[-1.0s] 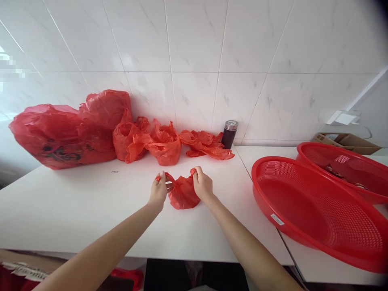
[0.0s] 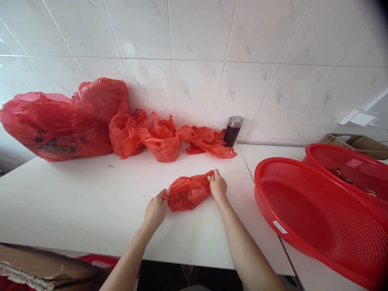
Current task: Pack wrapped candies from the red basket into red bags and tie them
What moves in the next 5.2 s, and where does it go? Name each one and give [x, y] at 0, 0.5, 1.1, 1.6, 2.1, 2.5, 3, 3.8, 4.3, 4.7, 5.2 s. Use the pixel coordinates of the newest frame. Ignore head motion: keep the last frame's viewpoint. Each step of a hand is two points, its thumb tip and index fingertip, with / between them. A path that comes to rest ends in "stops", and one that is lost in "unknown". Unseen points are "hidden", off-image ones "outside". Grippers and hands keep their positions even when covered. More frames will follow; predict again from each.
red plastic bag: [189, 192] [191, 193] [199, 188] [200, 188] [197, 190] outside outside [50, 188] [78, 182] stops
red perforated basket: [350, 174] [350, 174] [350, 174] [350, 174] [350, 174] [350, 174] [350, 174] [350, 174] [350, 174] [338, 168] [323, 160]
left hand: [169, 191]/[166, 203] [167, 202]/[167, 209] [189, 190]/[193, 184] [188, 189]/[192, 190] [192, 188]/[191, 188] [13, 189]/[26, 188] outside/[4, 216] [52, 172]/[50, 166] [179, 205]/[185, 197] [229, 248]/[231, 238] [299, 277]/[279, 236]
right hand: [214, 177]/[209, 176] [215, 176]/[211, 177] [214, 175]/[211, 176] [214, 175]/[211, 177] [213, 175]/[211, 175] [208, 176]/[210, 174] [207, 178]/[208, 176] [206, 177]/[206, 176] outside/[386, 179] unknown

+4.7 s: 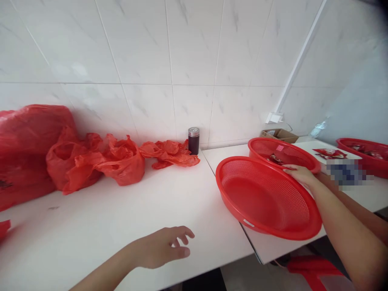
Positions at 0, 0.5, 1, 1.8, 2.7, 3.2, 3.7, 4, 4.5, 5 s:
red plastic bag: hidden hidden hidden hidden [153, 150] [152, 151] [140, 144] [126, 184] [140, 175] [127, 198]
red basket with white label: [267, 198] [267, 198] [266, 189] [241, 161] stops
red perforated basket: [253, 155] [241, 153] [227, 151] [219, 189] [217, 198] stops
left hand: [188, 251]/[194, 241] [239, 250]/[231, 223] [248, 227]/[239, 204] [139, 245]/[145, 245] unknown

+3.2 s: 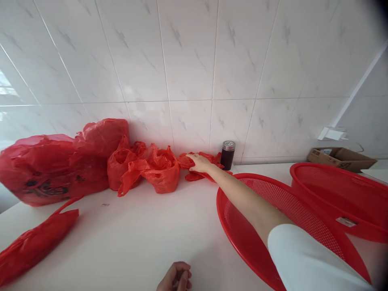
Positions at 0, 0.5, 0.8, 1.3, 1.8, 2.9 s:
red plastic bag: [189, 162] [185, 156] [183, 198] [196, 191] [178, 211] [203, 237]
right hand: [191, 171]/[187, 156] [188, 147]/[189, 151] [186, 191]/[190, 197] [204, 171]/[211, 177] [201, 187]/[196, 181] [263, 224]/[257, 219]

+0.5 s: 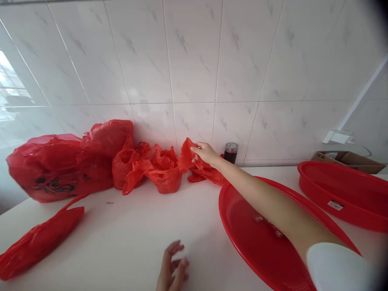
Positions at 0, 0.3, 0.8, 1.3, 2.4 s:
red plastic bag: [188, 156] [186, 197] [199, 190] [181, 210] [205, 235]
left hand: [183, 253]/[180, 243] [182, 211]/[172, 198] [158, 220]/[157, 222] [153, 226]/[154, 227] [182, 246]/[190, 243]
right hand: [192, 147]/[192, 152] [189, 190]/[193, 197] [207, 171]/[214, 177] [204, 187]/[199, 181] [266, 227]/[259, 221]

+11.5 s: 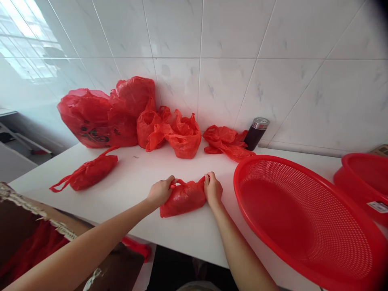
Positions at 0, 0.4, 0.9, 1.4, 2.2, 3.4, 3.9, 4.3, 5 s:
red plastic bag: [184, 198] [184, 195] [183, 189] [183, 188] [109, 179] [105, 176] stops
red basket with white label: [366, 186] [366, 186] [366, 186] [366, 186] hidden [377, 183] [304, 186] [214, 190] [316, 192]
red perforated basket: [306, 222] [306, 222] [306, 222] [306, 222] [306, 222] [333, 224] [361, 210] outside outside
left hand: [170, 185]/[173, 187] [176, 188]/[174, 184] [168, 181]/[167, 185] [169, 171]/[171, 166] [119, 163]/[115, 163] [249, 224]/[240, 207] [290, 227]/[281, 204] unknown
right hand: [207, 176]/[205, 178] [206, 178]/[205, 180] [213, 174]/[211, 177] [215, 170]/[213, 174] [212, 172]/[212, 176] [370, 201]/[384, 201] unknown

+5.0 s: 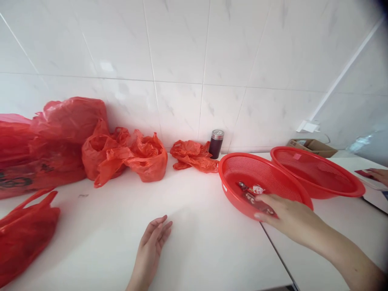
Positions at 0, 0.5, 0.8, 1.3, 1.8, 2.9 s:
red plastic bag: hidden [185, 150] [183, 135] [192, 118] [178, 192] [171, 237]
left hand: [161, 223]/[163, 221] [171, 229]/[174, 228] unknown
right hand: [259, 212]/[256, 202] [188, 159]/[190, 154] [191, 137]/[191, 134] [201, 131]/[197, 124] [198, 171]/[197, 165] [227, 203]/[227, 199]

